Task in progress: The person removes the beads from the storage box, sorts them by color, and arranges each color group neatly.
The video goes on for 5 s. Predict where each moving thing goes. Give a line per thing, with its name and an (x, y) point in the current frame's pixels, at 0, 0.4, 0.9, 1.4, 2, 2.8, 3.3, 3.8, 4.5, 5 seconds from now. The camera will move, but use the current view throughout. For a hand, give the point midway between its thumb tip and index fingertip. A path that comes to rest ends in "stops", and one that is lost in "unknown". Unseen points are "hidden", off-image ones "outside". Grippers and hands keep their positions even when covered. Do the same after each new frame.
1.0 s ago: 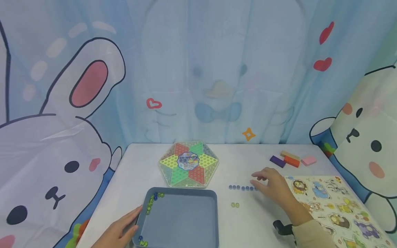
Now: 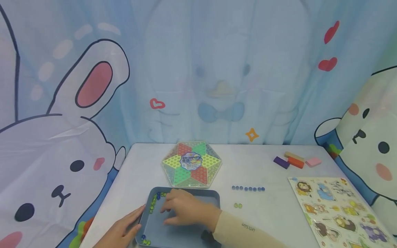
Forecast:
green glass bead: (148, 242) (148, 242) (148, 242) (150, 243) (149, 243) (150, 241) (168, 205) (202, 184) (241, 194) (246, 202)
right hand: (168, 218) (163, 237) (156, 241) (155, 243) (156, 243) (157, 242) (174, 206) (208, 183) (246, 195) (251, 203)

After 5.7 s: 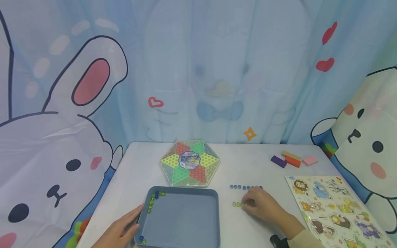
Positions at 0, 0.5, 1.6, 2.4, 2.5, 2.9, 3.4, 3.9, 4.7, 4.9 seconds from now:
green glass bead: (145, 242) (145, 242) (145, 242) (146, 243) (146, 243) (148, 242) (158, 213) (188, 186) (238, 189) (244, 194)
right hand: (247, 206) (242, 190) (158, 232) (152, 242) (152, 242) (155, 243) (163, 213) (194, 187) (244, 189) (250, 195)

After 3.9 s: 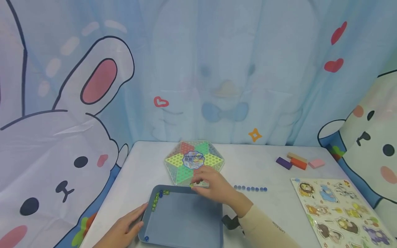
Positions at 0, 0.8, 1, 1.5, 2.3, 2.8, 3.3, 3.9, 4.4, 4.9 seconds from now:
green glass bead: (192, 185) (242, 190) (248, 194) (251, 204) stops
right hand: (197, 187) (248, 190) (254, 196) (256, 204) (252, 194) (208, 195) (181, 206) (160, 223) (155, 237) (156, 240)

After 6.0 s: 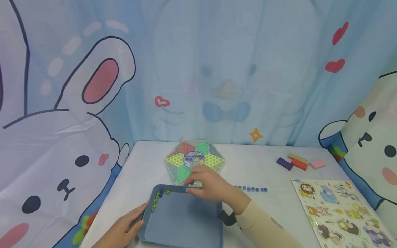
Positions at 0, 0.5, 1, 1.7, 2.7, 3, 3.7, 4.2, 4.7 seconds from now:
blue glass bead: (185, 188) (215, 177) (249, 175) (269, 185) (270, 190) stops
right hand: (191, 190) (222, 179) (255, 177) (275, 186) (274, 186) (261, 181) (196, 182) (170, 198) (159, 208)

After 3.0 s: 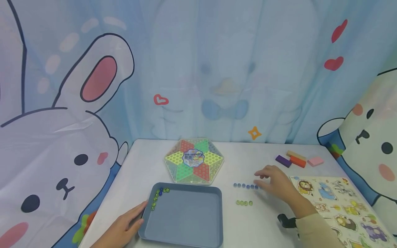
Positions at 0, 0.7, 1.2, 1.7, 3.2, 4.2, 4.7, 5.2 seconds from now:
green glass bead: (154, 205) (154, 205) (154, 205) (154, 205) (161, 206) (203, 178) (235, 184) (252, 196)
right hand: (260, 178) (196, 181) (170, 197) (159, 206) (165, 205) (208, 180) (241, 184) (257, 195)

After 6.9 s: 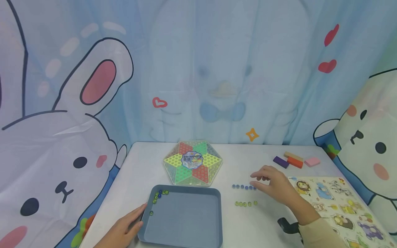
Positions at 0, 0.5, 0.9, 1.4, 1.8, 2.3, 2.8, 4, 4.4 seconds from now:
green glass bead: (151, 214) (151, 214) (151, 214) (151, 213) (151, 213) (152, 213) (166, 199) (241, 185) (256, 192)
right hand: (255, 181) (201, 182) (173, 196) (157, 210) (156, 215) (158, 215) (171, 200) (246, 187) (260, 193)

